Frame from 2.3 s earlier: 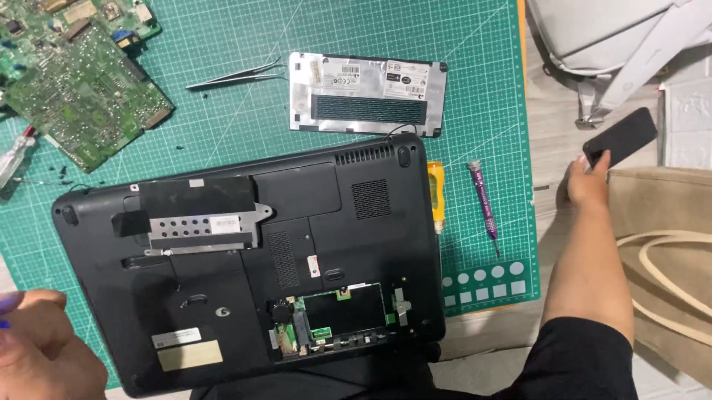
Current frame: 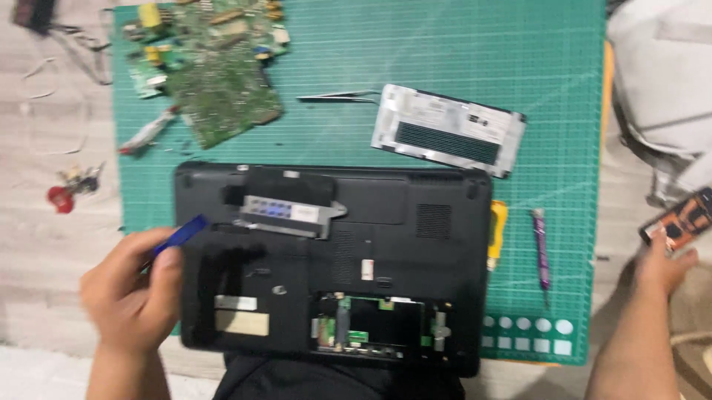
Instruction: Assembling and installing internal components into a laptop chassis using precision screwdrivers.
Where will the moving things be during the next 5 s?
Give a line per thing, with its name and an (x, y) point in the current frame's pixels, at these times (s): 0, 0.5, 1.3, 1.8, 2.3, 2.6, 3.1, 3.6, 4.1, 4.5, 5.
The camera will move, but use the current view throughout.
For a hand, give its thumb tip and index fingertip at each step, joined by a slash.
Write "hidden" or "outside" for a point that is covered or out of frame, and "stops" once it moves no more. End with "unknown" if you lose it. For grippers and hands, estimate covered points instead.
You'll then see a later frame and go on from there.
black smartphone: (681, 221) (667, 243) stops
blue-handled screwdriver: (176, 239) (136, 214) (158, 208) (168, 211) (161, 208) stops
yellow-handled screwdriver: (496, 239) (496, 239) (496, 239) (496, 239) (496, 239) (564, 313) (510, 372) (473, 399) (451, 397) (433, 396) (438, 390)
left hand: (170, 252)/(171, 236) (146, 220)/(140, 213) (171, 216)/(157, 202) (177, 215)/(163, 197) (173, 217)/(161, 197) (172, 218)/(158, 195) (170, 213)/(156, 190) (172, 212)/(162, 188) (171, 213)/(162, 187) (172, 215)/(162, 187) (170, 217)/(151, 190)

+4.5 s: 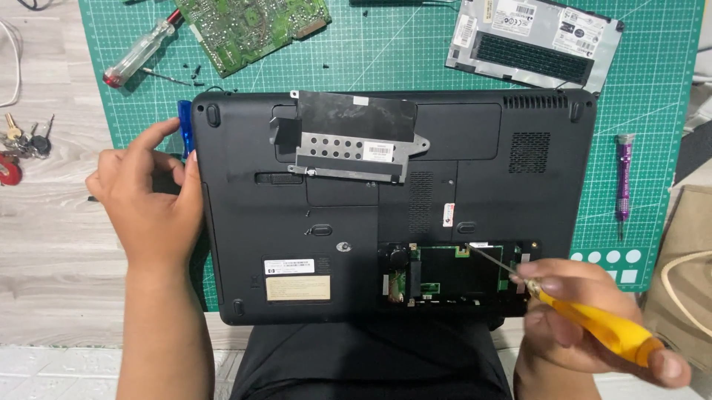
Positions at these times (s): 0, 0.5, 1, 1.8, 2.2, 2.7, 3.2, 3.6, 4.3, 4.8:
yellow-handled screwdriver: (567, 308) (548, 306) (548, 297) (533, 310) (549, 313) (556, 305) (558, 308) (552, 302) (547, 295) (545, 293)
left hand: (189, 159)/(176, 121) (188, 160)/(165, 123) (252, 214)/(234, 195) (494, 314)/(519, 290) (520, 311)/(540, 296) (517, 297)/(541, 292) (520, 308)/(533, 292) (512, 316)/(531, 293) (481, 291)/(526, 284) (504, 319)/(528, 275)
right hand: (546, 312)/(655, 345) (561, 346)/(622, 345) (532, 320)/(540, 311) (556, 360)/(528, 337) (566, 373)/(576, 322) (575, 386)/(617, 310) (591, 392)/(626, 317) (581, 378)/(638, 329) (603, 355)/(608, 318) (563, 346)/(601, 302)

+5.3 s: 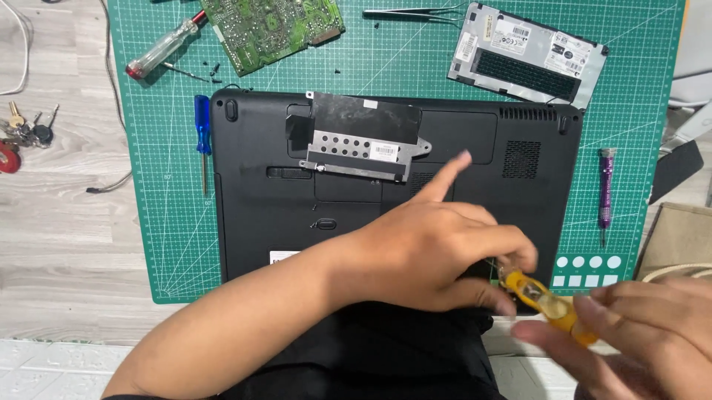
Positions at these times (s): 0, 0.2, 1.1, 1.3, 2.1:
yellow-handled screwdriver: (534, 294) (537, 297) (533, 297) (528, 289) (524, 306)
left hand: (504, 302)/(512, 270) (500, 281)/(515, 273) (502, 293)/(514, 275) (494, 282)/(520, 275) (493, 296)/(505, 285)
right hand: (522, 339)/(583, 323) (547, 365)/(569, 312) (526, 350)/(587, 329) (551, 333)/(564, 307) (497, 370)/(568, 336)

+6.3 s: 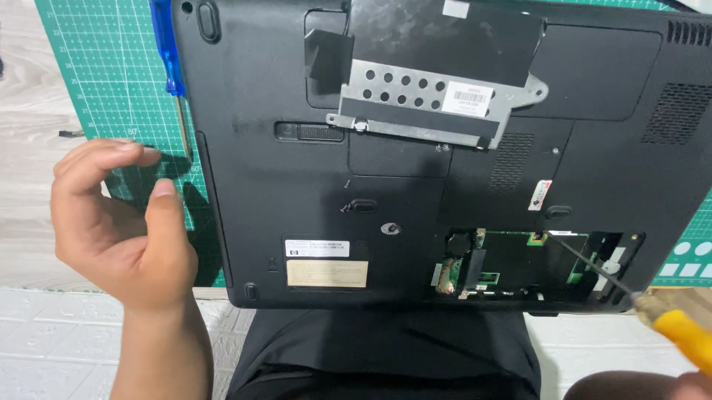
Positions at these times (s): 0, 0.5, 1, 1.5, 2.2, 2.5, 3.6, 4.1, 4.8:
blue-handled screwdriver: (174, 78) (174, 78) (174, 78) (174, 78) (135, 56) (116, 160) (607, 248) (575, 253) (588, 249)
yellow-handled screwdriver: hidden hidden hidden (381, 366) (43, 43) outside (227, 137) (261, 133) (254, 121)
left hand: (162, 188)/(129, 154) (161, 187)/(130, 154) (218, 236)/(224, 237) (306, 353)/(310, 352) (115, 125)/(41, 120) (97, 200)/outside (227, 199)/(217, 202) (253, 209)/(234, 181) (558, 249)/(577, 254)

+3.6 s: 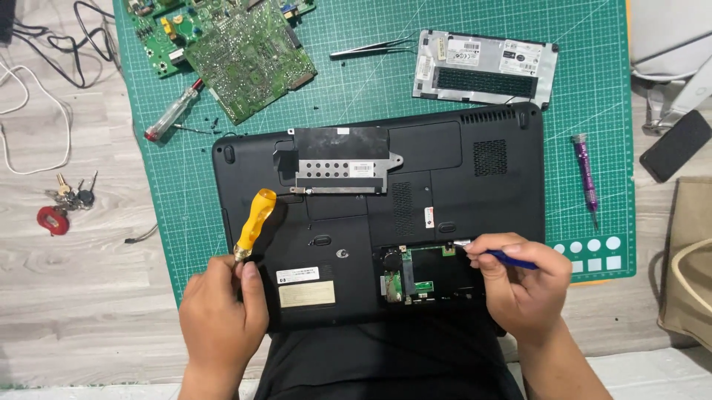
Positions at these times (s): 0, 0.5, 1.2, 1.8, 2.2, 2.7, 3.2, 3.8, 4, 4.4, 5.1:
blue-handled screwdriver: (501, 257) (463, 259) (461, 253) (459, 247) (461, 262) (467, 277) (471, 262) (467, 253) (477, 257) (594, 262) (571, 241)
yellow-handled screwdriver: (250, 233) (268, 231) (263, 226) stops
black laptop: (384, 219) (384, 219) (384, 219) (384, 219) (384, 219) (384, 219) (384, 219) (384, 219) (384, 219) (384, 219) (385, 236)
left hand: (249, 267)/(243, 270) (262, 269)/(250, 253) (444, 259)/(459, 260) (446, 254)/(469, 248) (452, 270)/(458, 258) (452, 273)/(454, 271) (446, 261)/(445, 255) (438, 254)/(448, 242) (435, 252)/(454, 234) (335, 339)/(315, 281) (287, 341)/(191, 281)
right hand: (478, 256)/(507, 248) (486, 292)/(480, 281) (485, 295)/(464, 289) (489, 290)/(475, 284) (485, 292)/(472, 274) (481, 305)/(479, 286) (478, 285)/(479, 254) (484, 277)/(478, 259) (498, 286)/(491, 276) (598, 297)/(626, 304) (493, 316)/(545, 269)

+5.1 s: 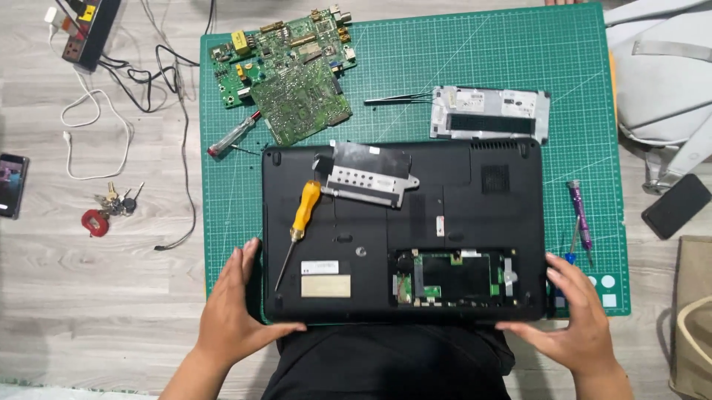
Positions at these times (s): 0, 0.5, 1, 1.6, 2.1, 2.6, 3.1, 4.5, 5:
blue-handled screwdriver: (572, 251) (572, 251) (572, 251) (605, 305) (507, 234) (505, 233) (507, 233) (501, 255) (408, 223)
black laptop: (404, 233) (407, 217) stops
left hand: (305, 330)/(237, 247) (308, 316)/(246, 256) (309, 313)/(249, 260) (421, 325)/(420, 288) (457, 293)/(470, 267) (454, 299)/(470, 270) (452, 301)/(470, 270) (450, 296)/(465, 273) (446, 308)/(463, 281)
right hand: (505, 326)/(552, 272) (509, 307)/(557, 270) (508, 299)/(553, 267) (631, 323)/(672, 317) (511, 235)/(530, 226) (504, 229)/(524, 223) (516, 233)/(523, 225) (471, 245)/(473, 240) (393, 233)/(392, 222)

